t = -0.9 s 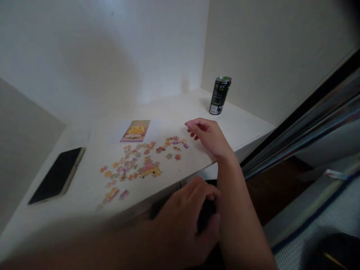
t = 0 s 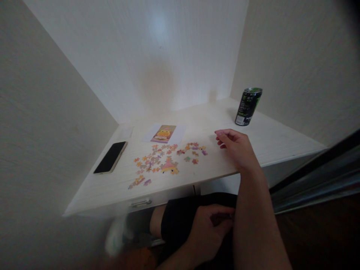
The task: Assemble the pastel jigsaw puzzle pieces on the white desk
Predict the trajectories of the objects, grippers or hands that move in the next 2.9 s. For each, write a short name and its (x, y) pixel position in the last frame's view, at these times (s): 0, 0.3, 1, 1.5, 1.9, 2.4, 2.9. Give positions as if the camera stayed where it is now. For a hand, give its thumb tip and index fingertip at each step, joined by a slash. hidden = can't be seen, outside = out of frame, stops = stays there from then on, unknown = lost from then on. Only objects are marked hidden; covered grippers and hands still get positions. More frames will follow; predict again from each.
small pastel jigsaw piece: hidden (203, 194) (192, 173) (189, 170) stops
left hand: (236, 227)/(240, 213) (204, 197)/(206, 194) (191, 176)/(192, 174) (191, 183)/(193, 172) (195, 186)/(196, 173) (216, 225)/(222, 209) (201, 245)/(205, 240)
right hand: (217, 134)/(215, 135) (217, 134)/(215, 135) (215, 135)/(213, 136) (211, 138)/(209, 138) (210, 140)/(208, 139) (206, 145)/(204, 144) (202, 147)/(202, 145)

